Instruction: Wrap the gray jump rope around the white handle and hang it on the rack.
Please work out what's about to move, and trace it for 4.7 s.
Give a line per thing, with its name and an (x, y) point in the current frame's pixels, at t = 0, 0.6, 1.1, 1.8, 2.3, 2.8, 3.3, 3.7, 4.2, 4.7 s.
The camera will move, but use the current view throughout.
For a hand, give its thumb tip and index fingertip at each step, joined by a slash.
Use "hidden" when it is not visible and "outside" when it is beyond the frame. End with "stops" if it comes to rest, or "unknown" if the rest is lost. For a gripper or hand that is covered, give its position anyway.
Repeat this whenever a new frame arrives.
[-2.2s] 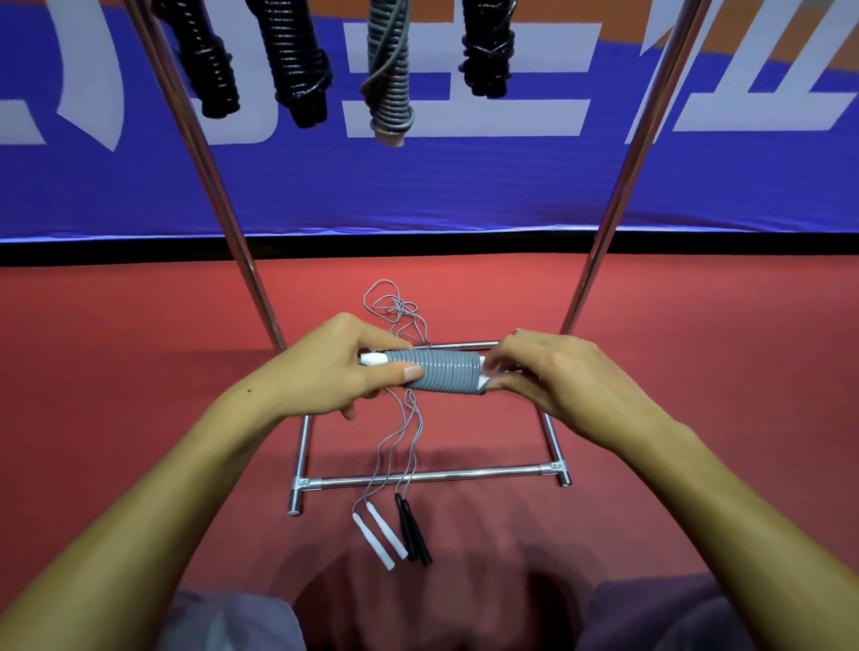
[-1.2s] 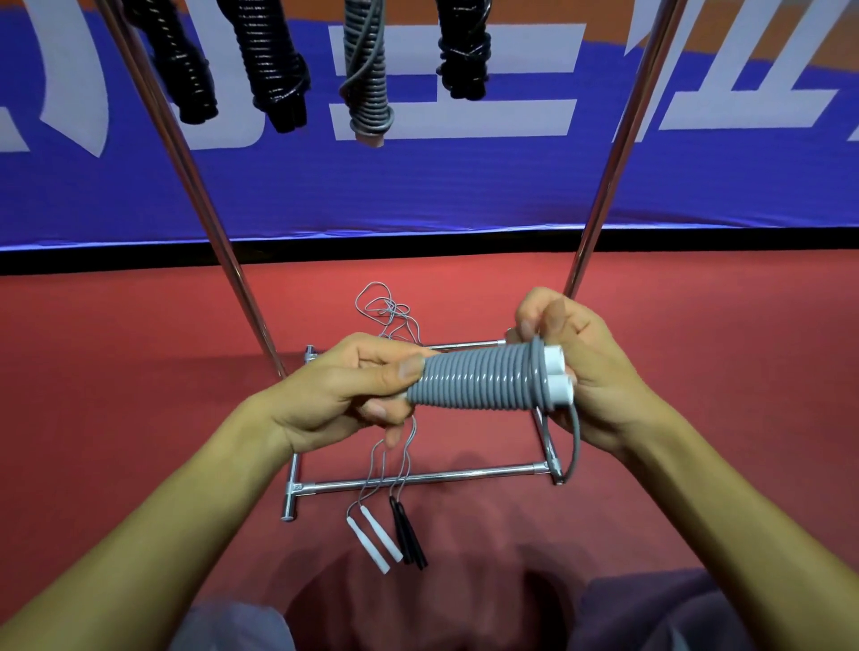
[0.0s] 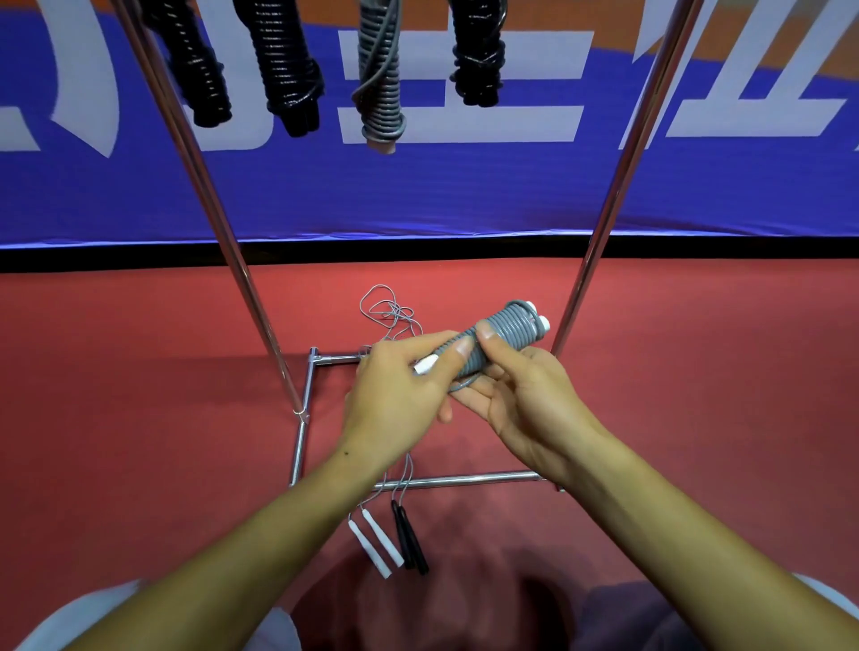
gray jump rope with white handles: (491, 337) (509, 337) (507, 364) (469, 362) (457, 370) (449, 372) (445, 355) (445, 342) (469, 359) (462, 359)
left hand: (466, 336)/(480, 334) (482, 345)/(448, 355) (475, 369)/(468, 353) (424, 372)/(421, 362) (433, 363)/(431, 367) (426, 369)/(432, 373) (427, 353)/(443, 341) (434, 343)/(435, 323) (443, 339)/(448, 312) (425, 338)/(445, 306)
right hand: (475, 329)/(450, 349) (488, 329)/(469, 335) (500, 343)/(480, 352) (471, 367)/(479, 407) (442, 374)/(455, 347) (449, 379)/(446, 351) (465, 357)/(456, 343) (460, 344)/(453, 335) (474, 342)/(461, 328) (467, 341)/(468, 334)

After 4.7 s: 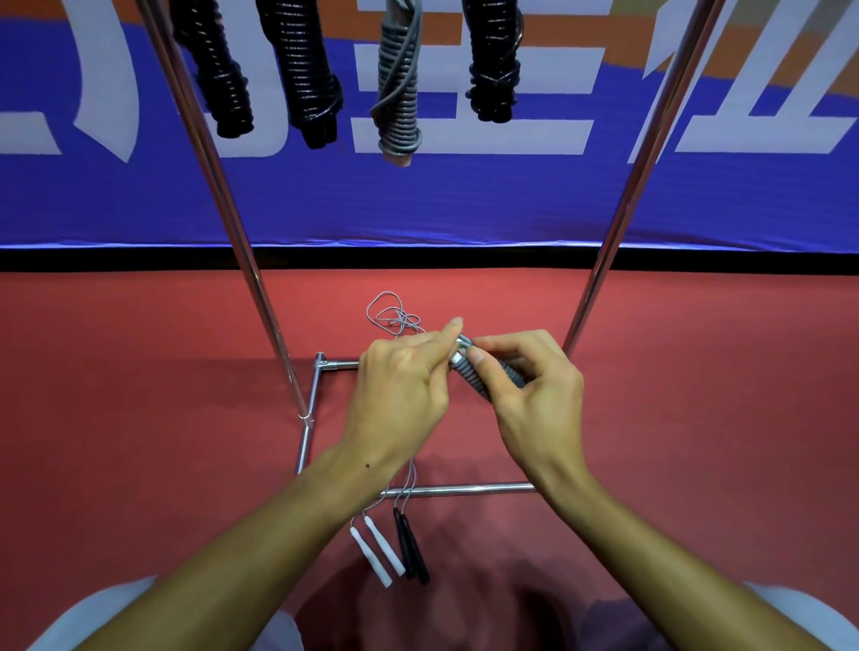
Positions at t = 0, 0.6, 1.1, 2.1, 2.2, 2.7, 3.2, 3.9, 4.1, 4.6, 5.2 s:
gray jump rope with white handles: (471, 369) (474, 363) (481, 361) (488, 375) (489, 374) (514, 369) (478, 413) (489, 401) (490, 372) (526, 193) (560, 99)
left hand: (435, 347)/(456, 316) (454, 332)/(458, 316) (470, 338)/(472, 339) (452, 350)/(448, 354) (453, 350)/(449, 355) (452, 331)/(460, 351) (453, 337)/(447, 340) (500, 324)/(500, 314) (518, 288)/(515, 277) (569, 9)/(572, 4) outside
right hand: (477, 352)/(477, 345) (483, 336)/(484, 335) (494, 337)/(496, 337) (444, 373)/(472, 336) (441, 370)/(468, 339) (481, 361)/(497, 348) (468, 358)/(468, 358) (530, 327)/(522, 325) (554, 295)/(539, 286) (622, 16)/(598, 37) outside

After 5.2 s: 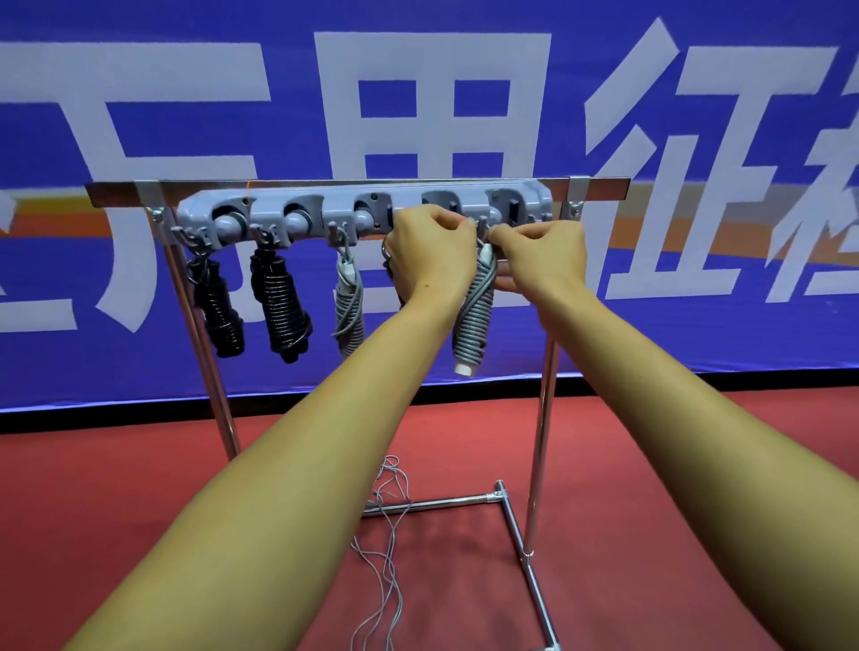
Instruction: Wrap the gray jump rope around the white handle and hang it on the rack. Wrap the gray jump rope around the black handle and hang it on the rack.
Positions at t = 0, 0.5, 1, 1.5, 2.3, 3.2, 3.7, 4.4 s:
gray jump rope with black handles: outside outside outside outside outside (440, 481) (475, 523) (462, 539)
left hand: (465, 221)/(469, 230) (433, 275)/(448, 272) (380, 511)/(394, 513) outside outside (424, 530)/(412, 514) (340, 541)/(345, 557) (405, 555)/(394, 532)
right hand: (495, 240)/(487, 252) (487, 268)/(496, 247) (440, 524)/(433, 511) outside outside (424, 475)/(403, 467) (463, 506)/(454, 511) (438, 496)/(438, 526)

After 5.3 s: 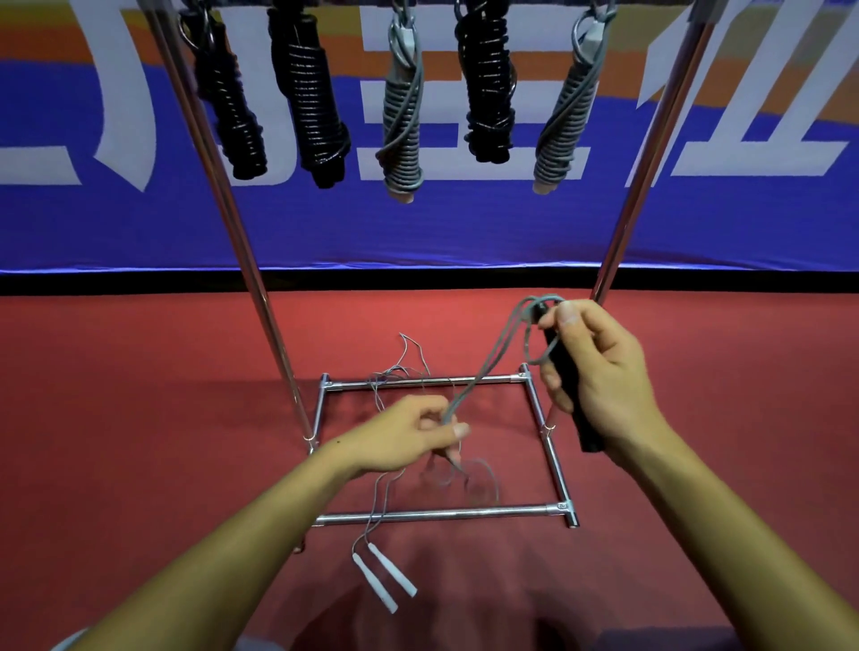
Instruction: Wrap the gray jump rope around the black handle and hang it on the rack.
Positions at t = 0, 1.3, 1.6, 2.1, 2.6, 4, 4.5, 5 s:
gray jump rope with black handles: (566, 373) (545, 385) (573, 376) (466, 410) (601, 373) (588, 405) (508, 407) (486, 420)
left hand: (465, 429)/(451, 440) (458, 401)/(435, 418) (404, 376)/(395, 408) (466, 353)/(437, 409) (410, 440)/(379, 462) (357, 374)/(349, 375) (433, 404)/(430, 402) (466, 406)/(454, 381)
right hand: (567, 309)/(546, 329) (508, 346)/(514, 372) (538, 345)/(533, 361) (451, 410)/(454, 411) (588, 321)/(578, 346) (543, 399)/(536, 365) (483, 411)/(483, 411) (460, 437)/(465, 427)

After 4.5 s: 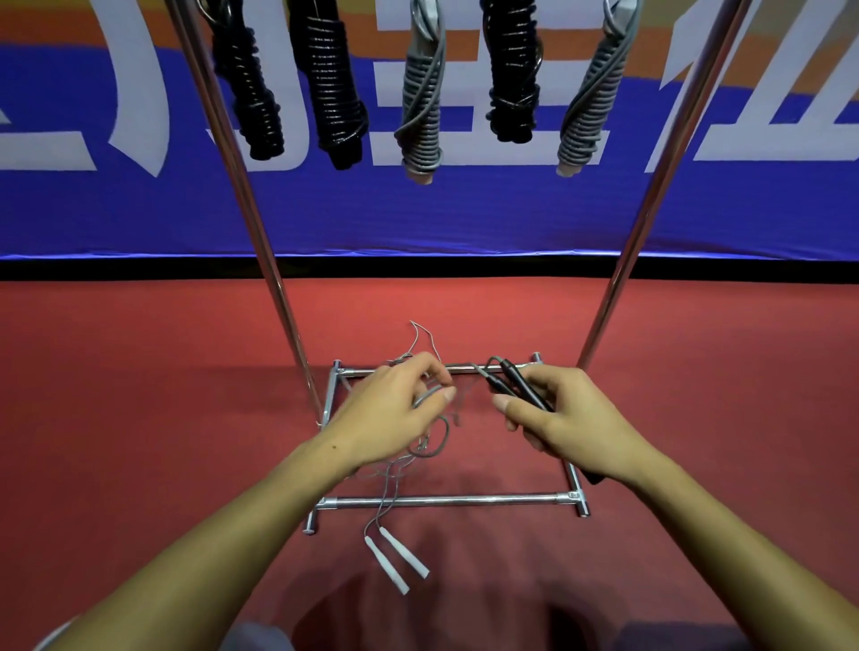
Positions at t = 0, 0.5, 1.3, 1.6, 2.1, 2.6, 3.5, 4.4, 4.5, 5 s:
gray jump rope with black handles: (528, 393) (507, 406) (502, 411) (506, 408) (510, 368) (508, 321) (519, 387) (528, 353) (520, 345) (533, 354)
left hand: (450, 390)/(446, 388) (484, 392)/(470, 367) (466, 370)/(463, 370) (468, 376)/(477, 379) (449, 349)/(460, 339) (451, 320)/(458, 311) (478, 368)/(489, 361) (467, 343)/(480, 334) (462, 337)/(473, 331) (480, 349)/(485, 333)
right hand: (501, 397)/(501, 397) (477, 424)/(482, 413) (483, 401)/(492, 432) (491, 399)/(501, 418) (535, 385)/(528, 368) (456, 420)/(459, 368) (528, 373)/(531, 368) (498, 363)/(490, 352) (483, 371)/(478, 374) (506, 342)/(496, 375)

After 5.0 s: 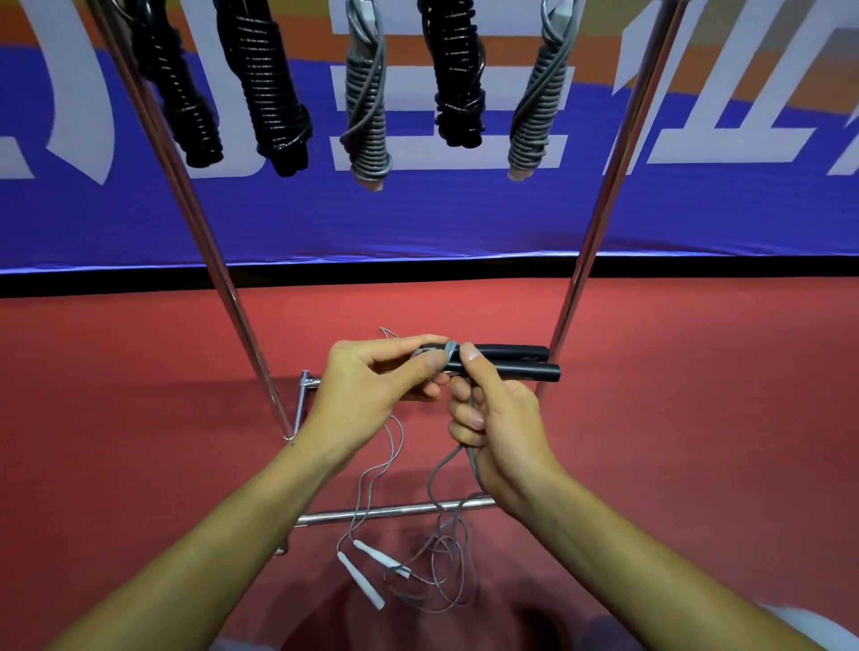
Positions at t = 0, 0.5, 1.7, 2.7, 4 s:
gray jump rope with black handles: (490, 361) (486, 370) (475, 425) (477, 356) (467, 347)
left hand: (437, 358)/(442, 341) (445, 378)/(461, 352) (438, 423)/(453, 399) (422, 367)/(434, 334) (420, 363)/(434, 346)
right hand: (463, 350)/(454, 384) (456, 361)/(450, 409) (470, 392)/(463, 393) (447, 379)/(435, 393) (442, 356)/(440, 416)

